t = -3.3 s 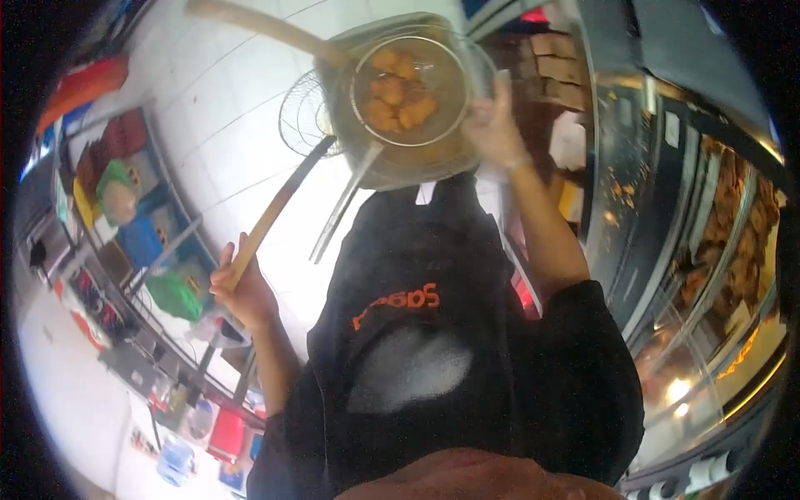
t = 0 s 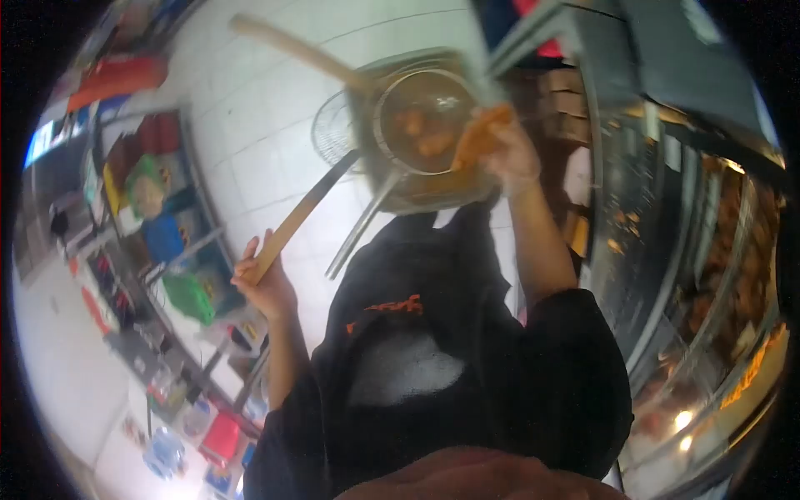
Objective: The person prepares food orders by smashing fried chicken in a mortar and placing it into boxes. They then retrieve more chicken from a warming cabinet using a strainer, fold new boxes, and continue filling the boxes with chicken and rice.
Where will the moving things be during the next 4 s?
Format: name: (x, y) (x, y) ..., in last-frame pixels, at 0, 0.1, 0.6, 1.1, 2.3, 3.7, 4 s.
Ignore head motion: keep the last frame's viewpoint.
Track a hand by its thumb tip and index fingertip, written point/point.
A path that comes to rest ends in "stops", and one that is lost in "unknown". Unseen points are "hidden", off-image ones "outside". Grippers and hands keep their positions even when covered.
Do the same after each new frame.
long wooden-handled tongs: (304, 210) (305, 204) (329, 183) (323, 181) (348, 186) hidden (328, 229)
fried chicken piece: (476, 137) (571, 145) hidden hidden hidden hidden hidden
fried chicken piece: (436, 142) (436, 142) (436, 142) (436, 142) (742, 278) hidden hidden
fried chicken piece: (412, 124) (412, 124) (412, 124) (412, 124) (412, 124) (412, 124) (442, 127)
left hand: (237, 273)/(250, 259) (242, 261)/(260, 248) (225, 259)/(259, 240) (264, 230)/(278, 226) (264, 243)/(294, 218) unknown
right hand: (490, 119)/(479, 103) (600, 126)/(567, 92) unknown

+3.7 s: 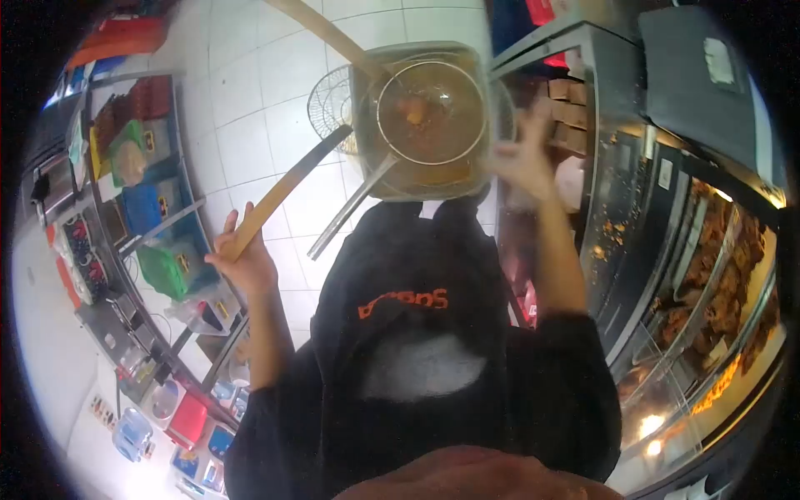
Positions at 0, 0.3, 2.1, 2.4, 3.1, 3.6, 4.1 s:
long wooden-handled tongs: hidden (285, 201) (391, 166) (378, 158) (393, 44) (396, 56) (399, 68)
right hand: (490, 150)/(537, 105) (415, 108)/(422, 91) unknown

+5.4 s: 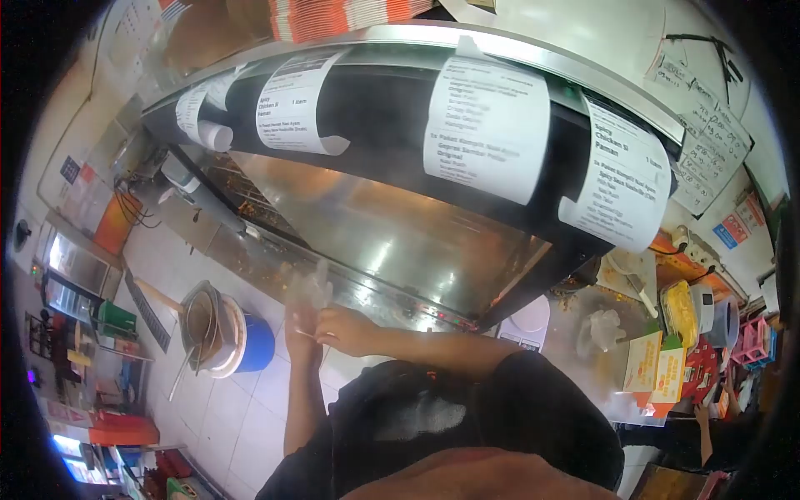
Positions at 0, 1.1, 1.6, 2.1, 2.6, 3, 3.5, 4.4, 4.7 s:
left hand: (302, 309)/(294, 288) (213, 269)/(238, 243) (226, 233)/(257, 215) (231, 249)/(250, 234) (253, 247)/(261, 241) (223, 231)/(239, 226) (225, 239)/(242, 231) (237, 192)/(226, 177) (245, 165)/(235, 159)
right hand: (322, 339)/(322, 336) (419, 362)/(412, 362) (496, 208)/(575, 216) (346, 233)/(349, 229) (177, 63)/(206, 2) (223, 22)/(186, 19) (221, 56)/(183, 53) (292, 208)/(321, 102) (376, 251)/(415, 195)

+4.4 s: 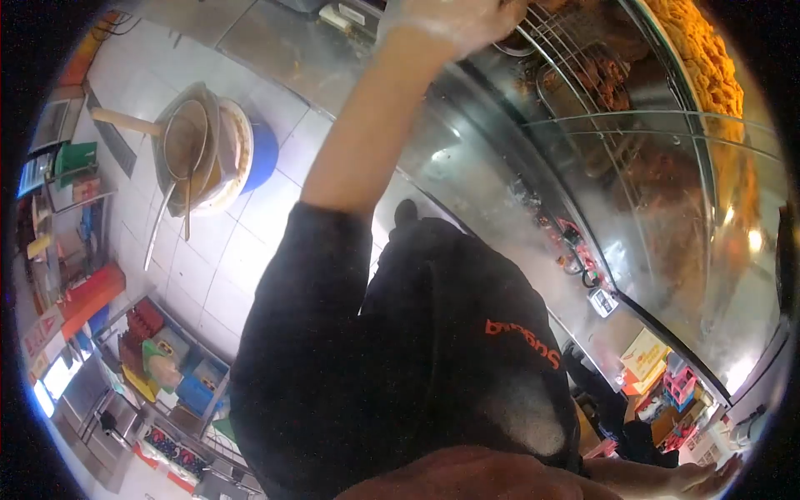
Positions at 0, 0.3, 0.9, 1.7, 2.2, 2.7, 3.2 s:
fried chicken piece: hidden hidden (553, 18) (610, 25) (596, 42) (596, 42) hidden
left hand: outside outside (541, 12)/outside (615, 69)/(623, 54) outside outside (612, 57)/(613, 35)

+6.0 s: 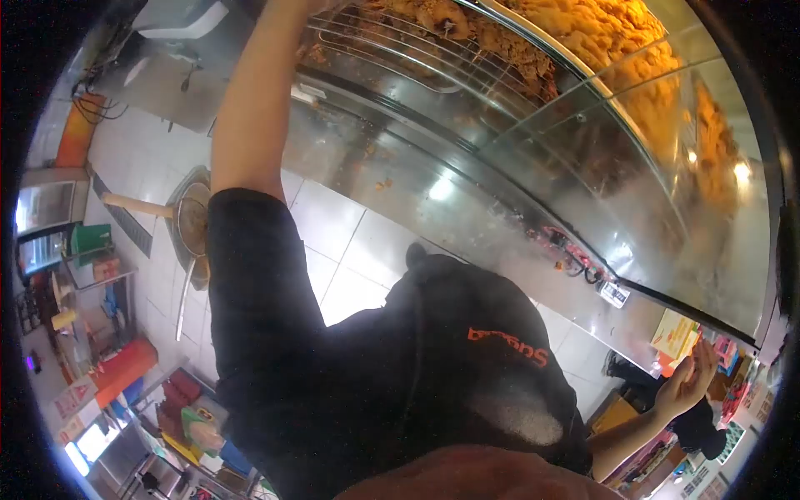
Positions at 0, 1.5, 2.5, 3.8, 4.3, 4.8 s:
fried chicken portion: hidden (394, 149) (676, 221) (674, 229) stops
left hand: outside (404, 166)/(392, 136) (677, 233)/(682, 211) (647, 297)/(649, 285) (652, 301)/(659, 288) (646, 315)/(663, 299)
right hand: (693, 353)/(701, 340) (693, 371)/(699, 363) (681, 251)/(687, 244) (674, 198)/(673, 196) (668, 204)/(668, 199) (676, 195)/(674, 191)

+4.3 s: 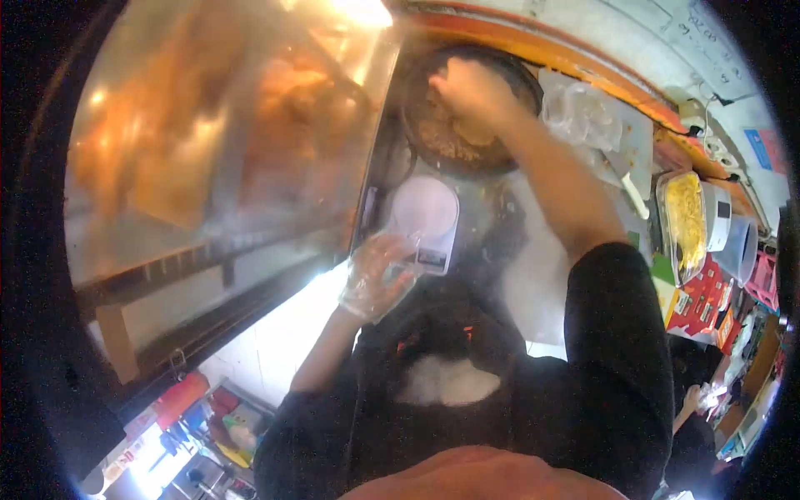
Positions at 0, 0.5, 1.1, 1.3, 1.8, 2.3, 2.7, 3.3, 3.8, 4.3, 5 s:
dark stone pestle: (442, 79) (453, 75) (516, 110) (496, 173) (381, 406) hidden hidden hidden hidden hidden hidden
sliding glass cabinet door: (201, 214) (201, 214) (201, 214) (201, 214) (201, 214) (216, 226) (197, 227) (146, 231) (106, 234) stops
left hand: (411, 267)/(410, 242) (406, 291)/(407, 262) (386, 354)/(389, 296) (327, 397)/(319, 329) (209, 398)/(173, 348) (145, 289)/(138, 264) (142, 272)/(142, 246) (154, 243)/(140, 232) (154, 225)/(117, 245) (183, 247)/(171, 247) (174, 180)/(157, 162)
right hand: (437, 89)/(454, 79) (440, 66)/(458, 61) (529, 111)/(516, 89) (484, 158)/(477, 136) (314, 358)/(312, 354) (199, 278)/(192, 276) (190, 270)/(177, 268) (152, 281)/(138, 279) (317, 322)/(315, 302) (414, 378)/(421, 361) (416, 345)/(427, 328)

